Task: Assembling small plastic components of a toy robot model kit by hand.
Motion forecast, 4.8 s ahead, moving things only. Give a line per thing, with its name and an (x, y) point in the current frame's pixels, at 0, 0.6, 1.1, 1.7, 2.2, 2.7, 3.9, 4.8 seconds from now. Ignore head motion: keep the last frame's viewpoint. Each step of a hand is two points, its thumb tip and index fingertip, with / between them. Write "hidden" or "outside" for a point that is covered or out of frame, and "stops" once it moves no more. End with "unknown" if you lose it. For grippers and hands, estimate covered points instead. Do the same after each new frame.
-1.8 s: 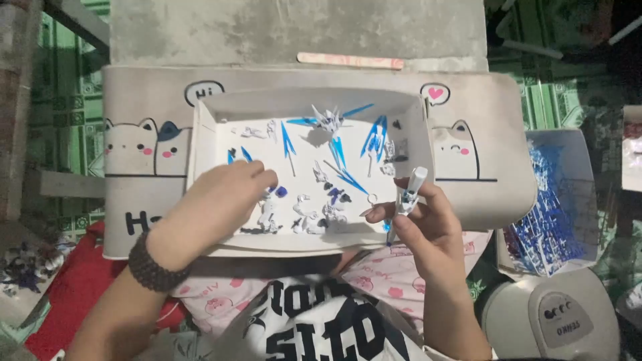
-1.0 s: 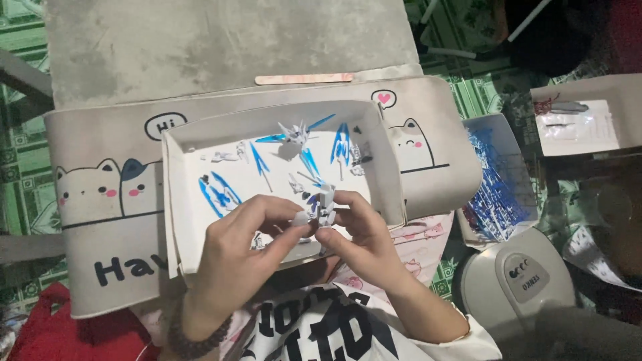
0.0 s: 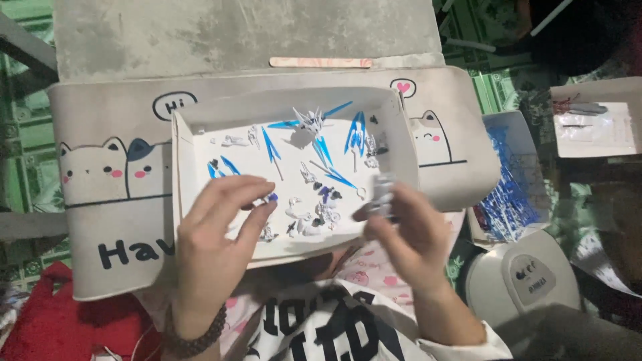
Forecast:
white robot limb assembly: (380, 200) (399, 183) (408, 197) (377, 204) (348, 209) (344, 228) (342, 209) (329, 217)
small white armor shell: (261, 202) hidden hidden hidden (321, 211) (331, 218) (306, 216) (318, 224)
left hand: (273, 210)/(270, 191) (314, 229)/(316, 219) (300, 211)/(307, 215) (316, 215)/(321, 207) (316, 223)/(315, 197) (329, 243)/(321, 225) (303, 224)/(303, 198) (317, 236)/(314, 226)
right hand: (371, 222)/(382, 183) (394, 203)/(397, 174) (389, 214)/(399, 182) (367, 228)/(373, 189) (348, 236)/(351, 185) (340, 262)/(353, 199) (341, 232)/(346, 171) (322, 251)/(336, 193)

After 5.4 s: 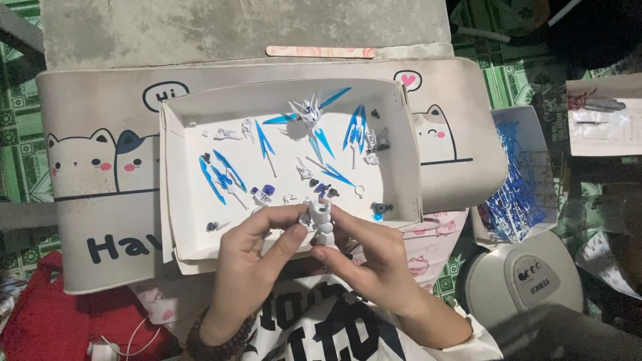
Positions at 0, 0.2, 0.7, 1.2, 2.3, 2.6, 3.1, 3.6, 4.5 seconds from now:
white robot limb assembly: (321, 223) (320, 225) (328, 223) (299, 235) (315, 270) (371, 263) (424, 209) (388, 225) (375, 228)
small white armor shell: (304, 218) (297, 214) (281, 205) hidden hidden (290, 147) (279, 152) stops
left hand: (302, 234)/(305, 215) (307, 240)/(310, 221) (277, 222)/(277, 197) (297, 234)/(307, 218) (271, 241)/(294, 208) (286, 183)/(294, 152) (279, 224)/(296, 191) (298, 219)/(302, 209) (343, 232)/(350, 217)
right hand: (317, 256)/(324, 206) (321, 253)/(319, 205) (339, 241)/(327, 206) (316, 257)/(300, 239) (322, 285)/(307, 284) (372, 282)/(354, 272) (414, 227)/(401, 215) (382, 243)/(372, 241) (373, 248)/(358, 219)

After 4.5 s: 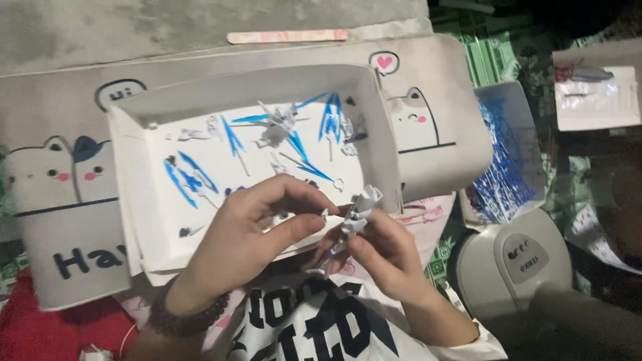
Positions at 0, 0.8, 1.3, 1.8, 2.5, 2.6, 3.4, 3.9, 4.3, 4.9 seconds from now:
white robot limb assembly: (353, 221) (308, 239) hidden hidden hidden hidden (289, 234) (282, 227) (273, 235) (321, 194)
left hand: (316, 227)/(323, 212) (220, 213)/(223, 194) (195, 223)/(205, 203) (240, 228)/(252, 208) (253, 243)/(264, 224) (256, 245)/(261, 223) (252, 259)/(243, 248) (279, 256)/(261, 229) (283, 263)/(258, 237) (198, 225)/(191, 208)
right hand: (352, 241)/(335, 211) (325, 253)/(310, 230) (313, 333)/(303, 325) (332, 339)/(365, 335) (357, 358)/(379, 348) (351, 358)/(376, 348) (308, 259)/(294, 220) (299, 253)/(290, 207) (294, 260)/(280, 223) (330, 223)/(326, 182)

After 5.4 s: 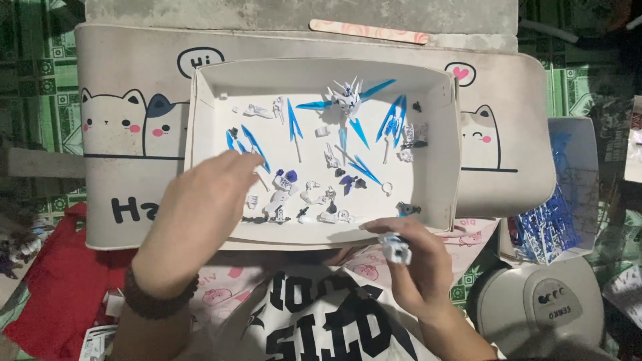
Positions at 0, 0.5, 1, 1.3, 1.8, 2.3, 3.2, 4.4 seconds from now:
white robot limb assembly: (396, 249) (410, 229) (402, 218) (399, 214) (363, 234) (367, 222) (360, 230) (358, 239)
tiny white square piece: (236, 109) hidden hidden hidden (342, 229) (302, 204) hidden (280, 160)
left hand: (248, 183)/(255, 165) (231, 122)/(226, 126) (235, 112)/(231, 110) (286, 171)/(288, 165) (330, 237)/(333, 223) (288, 215)/(281, 207) (243, 197)/(241, 193) (240, 199)/(245, 187)
right hand: (388, 249)/(397, 228) (392, 245)/(428, 213) (390, 238)/(428, 207) (388, 237)/(426, 198) (357, 267)/(384, 215) (360, 254)/(385, 207) (363, 253)/(380, 221) (355, 268)/(375, 228)

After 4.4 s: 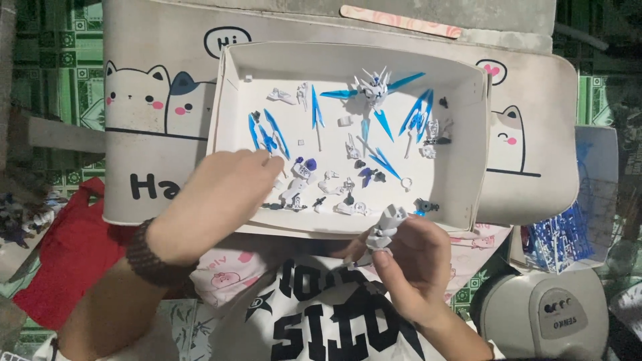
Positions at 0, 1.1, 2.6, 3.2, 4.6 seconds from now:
white robot limb assembly: (383, 231) (387, 229) (387, 209) (368, 226) hidden
left hand: (260, 178)/(265, 167) (333, 230)/(341, 204) (375, 238)/(376, 219) (354, 232)/(357, 223) (257, 162)/(261, 139)
right hand: (376, 259)/(403, 221) (380, 267)/(410, 205) (375, 240)/(394, 201) (365, 251)/(380, 218) outside

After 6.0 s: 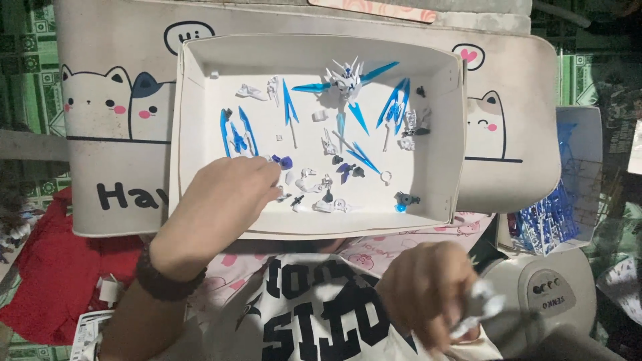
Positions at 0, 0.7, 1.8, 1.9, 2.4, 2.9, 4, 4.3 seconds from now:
white robot limb assembly: (478, 307) (377, 285) (348, 249) (348, 247) (350, 248) (328, 296) (336, 300) (337, 311)
left hand: (271, 192)/(263, 188) (323, 219)/(324, 207) (283, 205)/(290, 198) (278, 200)/(302, 174) (267, 210)/(282, 183) (256, 186)/(253, 176) (256, 183)/(264, 166) (314, 112)/(316, 97)
right hand: (471, 333)/(453, 317) (376, 310)/(372, 286) (345, 274)/(336, 241) (343, 273)/(335, 239) (339, 273)/(334, 242) (338, 306)/(321, 288) (336, 313)/(327, 295) (336, 326)/(331, 304)

